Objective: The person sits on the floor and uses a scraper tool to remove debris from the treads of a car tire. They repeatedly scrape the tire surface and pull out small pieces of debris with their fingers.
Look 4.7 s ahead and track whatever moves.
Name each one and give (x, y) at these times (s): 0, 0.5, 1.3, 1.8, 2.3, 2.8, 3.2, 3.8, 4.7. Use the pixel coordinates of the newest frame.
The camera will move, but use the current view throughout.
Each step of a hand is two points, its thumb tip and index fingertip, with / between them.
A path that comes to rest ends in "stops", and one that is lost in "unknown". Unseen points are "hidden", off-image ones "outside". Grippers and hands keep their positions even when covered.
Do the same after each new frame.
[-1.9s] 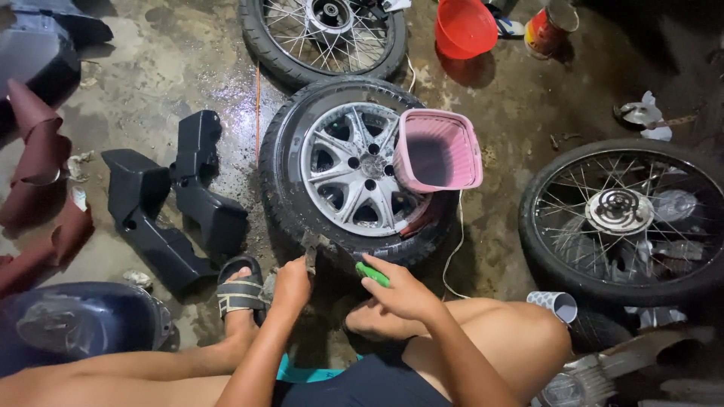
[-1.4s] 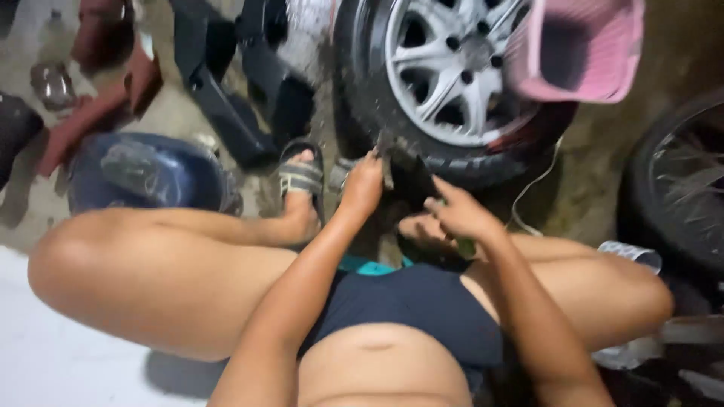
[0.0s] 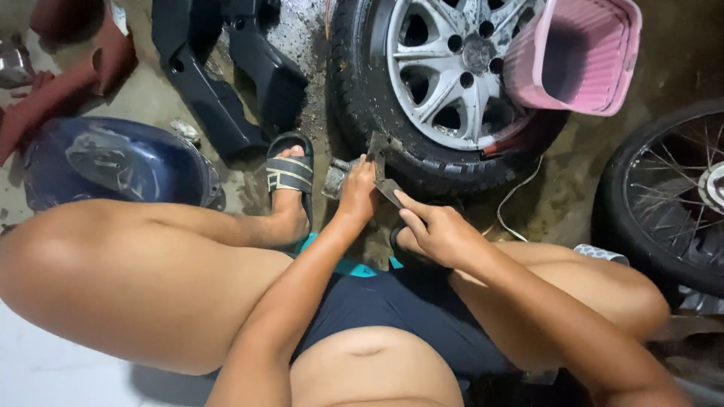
green-handled metal scraper: (403, 203) (414, 202) (397, 204) (413, 206) (440, 188) (445, 190) (436, 161) (423, 164) (419, 156)
dirty metal bracket: (377, 161) (380, 157) (376, 167) (375, 166) (390, 162) (396, 160) (379, 137) (366, 144) (368, 141)
left hand: (375, 177)/(377, 160) (376, 175)/(379, 156) (393, 177)/(380, 163) (407, 173)/(389, 177) (391, 178)/(372, 142) (391, 173)/(386, 136) (370, 146)/(367, 116) (326, 102)/(342, 99) (330, 102)/(341, 115)
right hand: (404, 213)/(397, 195) (420, 211)/(407, 195) (399, 218)/(394, 200) (409, 222)/(402, 196) (440, 205)/(424, 184) (444, 206)/(428, 190) (433, 176)/(418, 157) (423, 178)/(408, 161) (420, 171)/(406, 154)

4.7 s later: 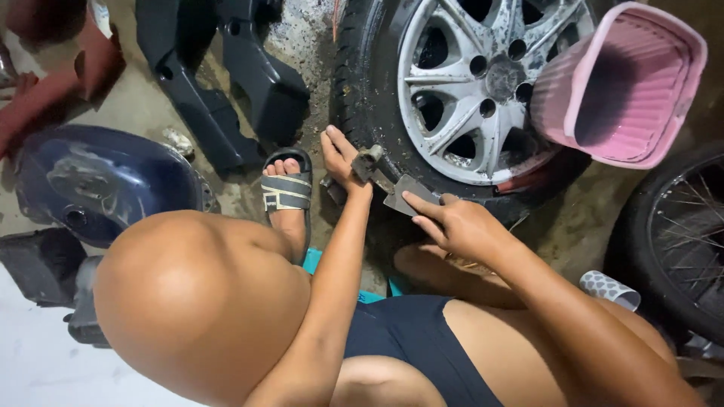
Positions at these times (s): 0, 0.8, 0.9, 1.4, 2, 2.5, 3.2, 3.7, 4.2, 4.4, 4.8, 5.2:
green-handled metal scraper: (420, 202) (415, 202) (414, 200) (424, 203) (409, 196) (424, 203) (431, 205) (417, 202) (416, 198) (410, 183) (416, 186) (404, 174)
dirty metal bracket: (368, 170) (368, 167) (368, 166) (370, 167) (362, 167) (374, 163) (392, 170) (377, 164) (372, 161) (361, 155) stops
left hand: (328, 128)/(340, 138) (326, 127)/(331, 132) (326, 124)/(331, 129) (328, 125)/(341, 135) (323, 133)/(338, 141) (327, 127)/(351, 138) (354, 108)/(357, 120) (337, 111)/(349, 131) (329, 113)/(348, 135) (319, 123)/(348, 138) (320, 116)/(345, 128) (320, 117)/(343, 128)
right hand: (419, 221)/(406, 197) (409, 219)/(400, 192) (411, 217)/(401, 188) (422, 219)/(409, 202) (406, 214)/(390, 187) (423, 223)/(410, 200) (428, 220)/(417, 201) (414, 221)/(403, 193) (411, 214)/(398, 187) (405, 201)/(395, 174) (412, 205)/(401, 184) (395, 188)/(389, 168)

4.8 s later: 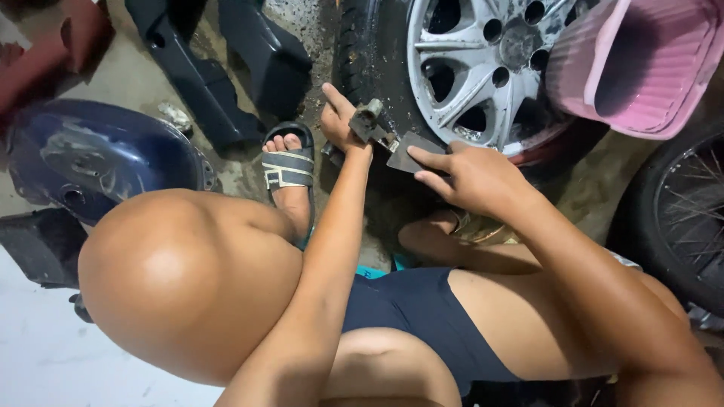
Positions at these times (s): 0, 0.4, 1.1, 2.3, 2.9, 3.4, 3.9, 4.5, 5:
green-handled metal scraper: (425, 158) (412, 145) (404, 143) (399, 135) (398, 134) (393, 127) (428, 149) (436, 145) (435, 192)
dirty metal bracket: (368, 125) (367, 124) (367, 122) (368, 121) (368, 116) (357, 119) (324, 123) (335, 140) (380, 140)
left hand: (323, 85)/(349, 99) (322, 86)/(346, 99) (326, 82)/(350, 95) (332, 85)/(357, 98) (330, 82)/(354, 96) (313, 91)/(347, 106) (304, 86)/(315, 72) (293, 87)/(336, 119) (340, 90)/(364, 115)
right hand: (421, 178)/(410, 157) (404, 161)/(396, 140) (400, 160)/(391, 137) (393, 153)/(383, 125) (393, 151)/(382, 123) (395, 146)/(383, 118) (428, 170)/(419, 145) (435, 167)/(432, 128) (430, 212)/(422, 183)

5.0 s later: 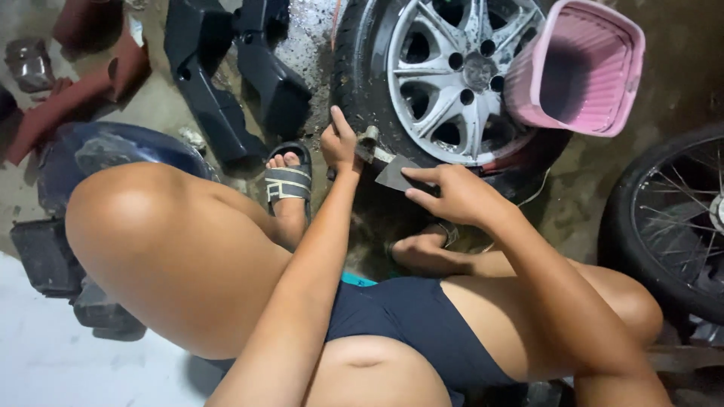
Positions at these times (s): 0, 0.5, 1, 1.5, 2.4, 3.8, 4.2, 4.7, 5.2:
green-handled metal scraper: (412, 177) (422, 165) (406, 149) (405, 148) (401, 156) (381, 162) (375, 177) (401, 181) (412, 192)
dirty metal bracket: (368, 151) (370, 152) (363, 150) (363, 155) (358, 163) (341, 146) (338, 149) (364, 152) (358, 148)
left hand: (332, 108)/(353, 132) (337, 107)/(347, 129) (335, 107)/(347, 130) (336, 111)/(347, 123) (342, 128)/(338, 125) (316, 102)/(346, 136) (336, 84)/(346, 132) (377, 94)/(376, 139) (374, 81)/(383, 132)
right hand: (408, 194)/(401, 173) (421, 180)/(413, 161) (400, 163)/(392, 143) (401, 159)/(393, 144) (397, 172)/(387, 153) (377, 178)/(364, 155) (381, 194)/(364, 165) (408, 205)/(391, 166) (419, 218)/(403, 178)

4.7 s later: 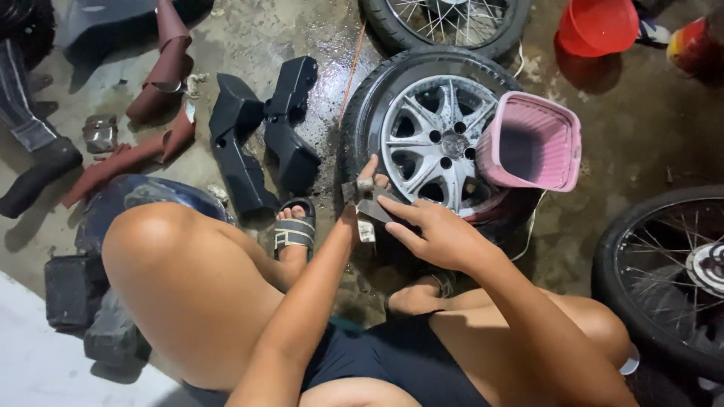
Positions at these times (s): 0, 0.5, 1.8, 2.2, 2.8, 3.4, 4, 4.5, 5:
green-handled metal scraper: (387, 209) (395, 215) (390, 212) (396, 215) (413, 212) (415, 201) (398, 183) stops
dirty metal bracket: (362, 201) (358, 198) (361, 191) (369, 197) (355, 188) stops
left hand: (374, 156)/(372, 191) (371, 147)/(378, 186) (346, 155)/(365, 183) (338, 164)/(354, 195) (364, 153)/(349, 160) (367, 146)/(345, 125) (372, 146)/(348, 120) stops
right hand: (393, 226)/(380, 199) (401, 234)/(389, 206) (389, 223)/(384, 203) (402, 214)/(394, 213) (417, 208)/(415, 212) (410, 199)/(426, 208) (394, 185)/(417, 193) stops

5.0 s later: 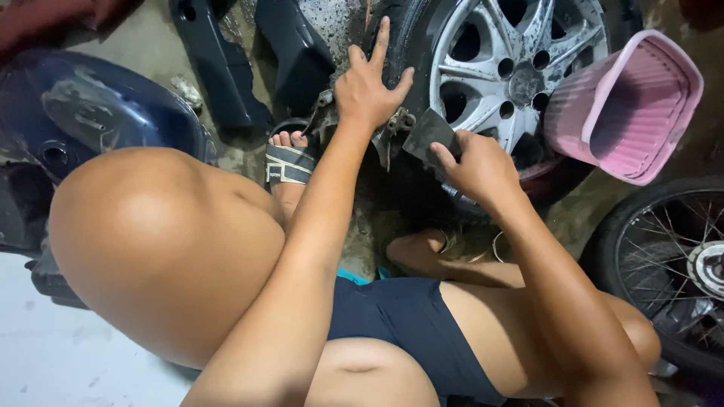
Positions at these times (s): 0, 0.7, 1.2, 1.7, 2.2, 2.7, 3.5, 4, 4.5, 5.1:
green-handled metal scraper: (440, 144) (439, 140) (434, 131) (440, 138) (436, 133) (436, 134) (430, 126) (429, 128) (425, 127) (422, 127)
left hand: (410, 67)/(384, 19) (410, 70)/(384, 20) (410, 69)/(383, 21) (410, 68)/(384, 21) (409, 70)/(383, 23) (409, 70)/(382, 21) (408, 69)/(381, 22) (409, 70)/(382, 21) (410, 68)/(383, 19) (403, 64)/(368, 20)
right hand: (435, 146)/(456, 163) (434, 142)/(455, 159) (427, 133)/(448, 148) (434, 141)/(458, 155) (429, 136)/(455, 147) (429, 137)/(453, 144) (420, 130)/(453, 137) (419, 132)/(438, 139) (416, 130)/(433, 138) (415, 128)/(424, 137)

